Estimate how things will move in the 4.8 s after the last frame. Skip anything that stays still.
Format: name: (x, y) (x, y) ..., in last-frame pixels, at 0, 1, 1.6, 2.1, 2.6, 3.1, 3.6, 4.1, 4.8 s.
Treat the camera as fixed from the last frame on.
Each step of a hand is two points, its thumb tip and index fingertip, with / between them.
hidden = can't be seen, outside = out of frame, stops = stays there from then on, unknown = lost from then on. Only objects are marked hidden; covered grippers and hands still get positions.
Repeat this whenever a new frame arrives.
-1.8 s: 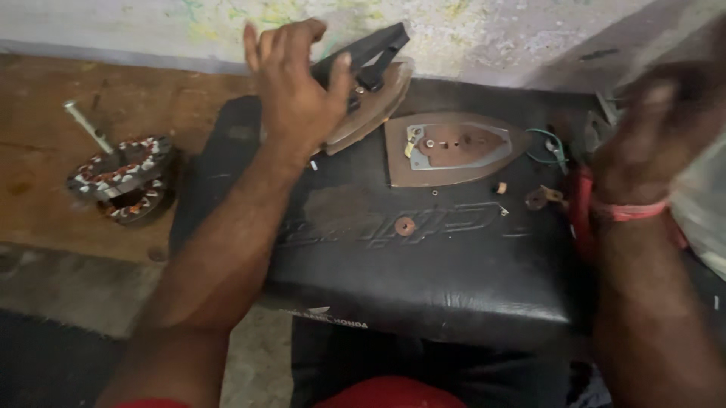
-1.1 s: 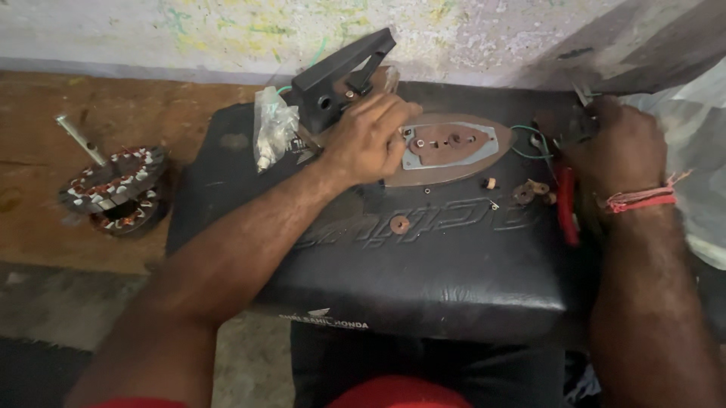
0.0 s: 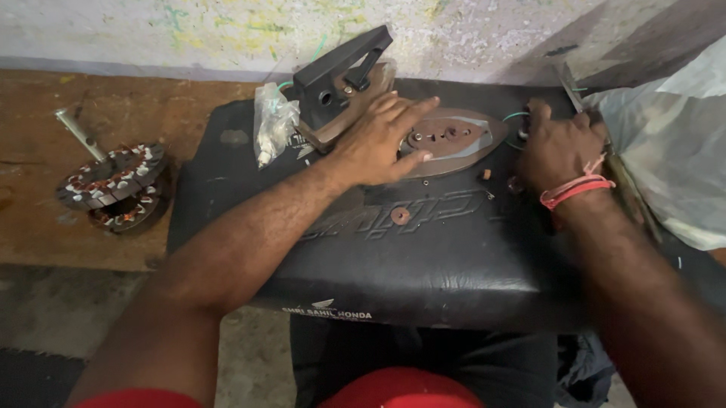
silver open-ended spanner: hidden (588, 109) (507, 87) (491, 99) (488, 109) (485, 102) (491, 127) (469, 159) (485, 111)
left hand: (427, 156)/(435, 98) (428, 157)/(432, 111) (425, 154)/(428, 110) (427, 154)/(425, 130) (427, 153)/(428, 132) (426, 152)/(426, 131) (427, 152)/(426, 128) stops
right hand: (527, 151)/(540, 107) (609, 95)/(622, 56) (529, 62)/(522, 52) (506, 81)/(518, 56) (505, 92)/(511, 78) (499, 82)/(505, 71) (504, 120)/(515, 114) (466, 150)/(467, 143) (481, 107)/(483, 103)

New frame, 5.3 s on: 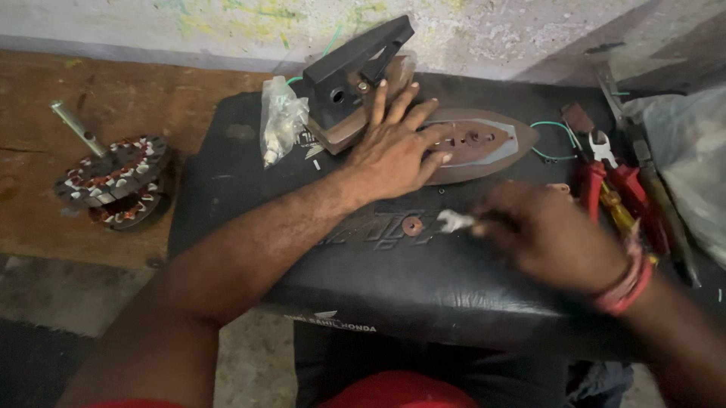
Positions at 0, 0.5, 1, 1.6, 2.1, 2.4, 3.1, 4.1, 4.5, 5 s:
silver open-ended spanner: (481, 224) (478, 240) stops
right hand: (479, 234)/(478, 218) (469, 130)/(487, 123) (472, 139)/(475, 130) (479, 136)/(488, 123) (474, 137)/(494, 132) (479, 143)/(486, 129) (475, 137)/(479, 132) (483, 142)/(479, 129) (478, 140)/(481, 132) (477, 133)/(475, 126)

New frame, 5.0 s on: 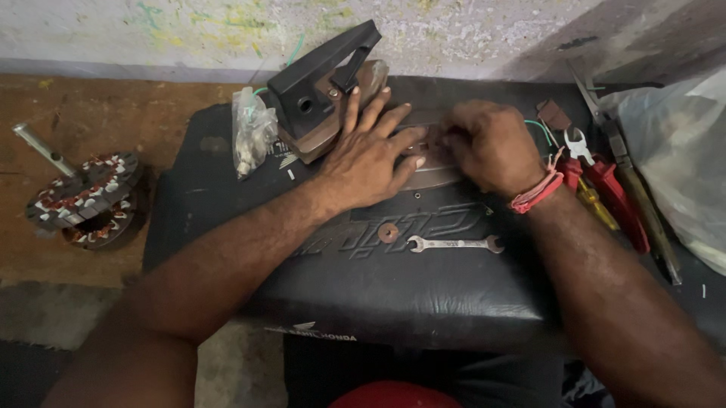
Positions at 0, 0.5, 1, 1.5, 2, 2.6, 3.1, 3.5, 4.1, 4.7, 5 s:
reddish-brown washer: (388, 232) (388, 232) (387, 233) (460, 131) (451, 138) (449, 141) (449, 141) hidden hidden hidden hidden
small metal nut: (446, 136) (430, 204) (434, 208) (438, 211) (438, 211) (436, 209) hidden hidden hidden hidden hidden
right hand: (449, 137)/(446, 129) (440, 219)/(428, 203) (388, 247)/(391, 233) (471, 129)/(474, 119) (454, 125)/(460, 116) (443, 216)/(431, 209) (445, 223)/(446, 210) (461, 128)/(471, 116) (455, 144)/(452, 130) (441, 131)/(457, 124) (441, 138)/(464, 136)

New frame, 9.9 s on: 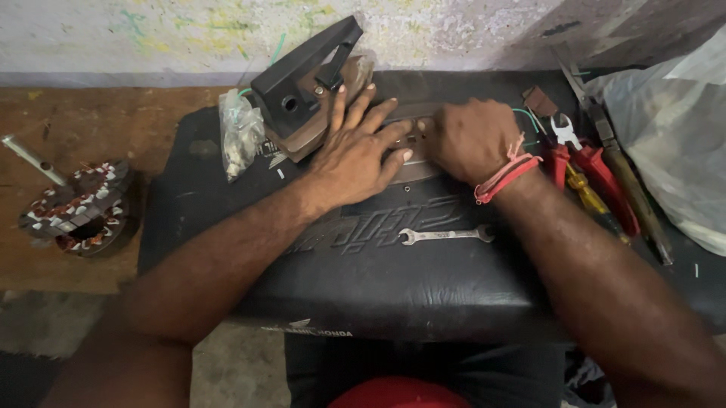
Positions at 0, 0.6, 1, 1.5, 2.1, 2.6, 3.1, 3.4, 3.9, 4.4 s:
left hand: (406, 157)/(407, 127) (407, 157)/(406, 126) (407, 157)/(406, 128) (404, 156)/(405, 124) (395, 137)/(388, 120) (392, 145)/(391, 137) (398, 146)/(395, 140) (399, 145)/(390, 137) (406, 145)/(393, 124) (403, 149)/(392, 137)
right hand: (422, 128)/(446, 129) (421, 123)/(449, 126) (419, 120)/(442, 111) (417, 130)/(441, 129) (485, 71)/(495, 72) (571, 45)/(570, 52) (564, 46)/(569, 50) (541, 60)/(547, 62) (519, 77)/(528, 81) (505, 190)/(502, 166)

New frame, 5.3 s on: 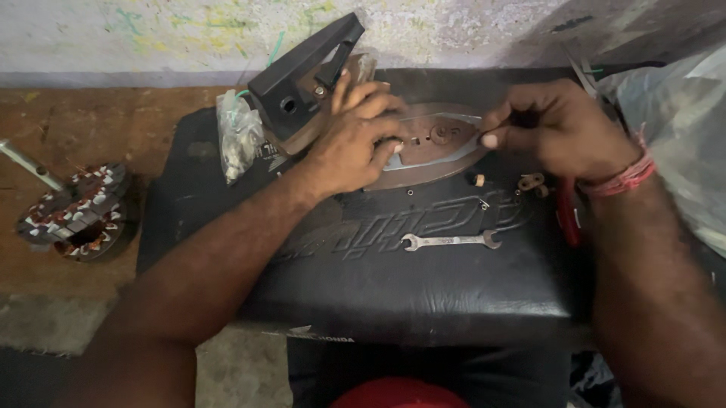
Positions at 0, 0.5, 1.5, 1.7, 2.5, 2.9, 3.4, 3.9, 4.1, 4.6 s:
dark rusty washer: (481, 134) (463, 137) (439, 135) (436, 135) (427, 136) (425, 136) (423, 135) (419, 129) stops
right hand: (485, 140)/(483, 131) (474, 141)/(475, 136) (444, 141)/(447, 138) (442, 143)/(447, 140) (437, 135)/(447, 133) (434, 136)/(441, 133) (435, 135)/(442, 131) (430, 121)/(445, 117) stops

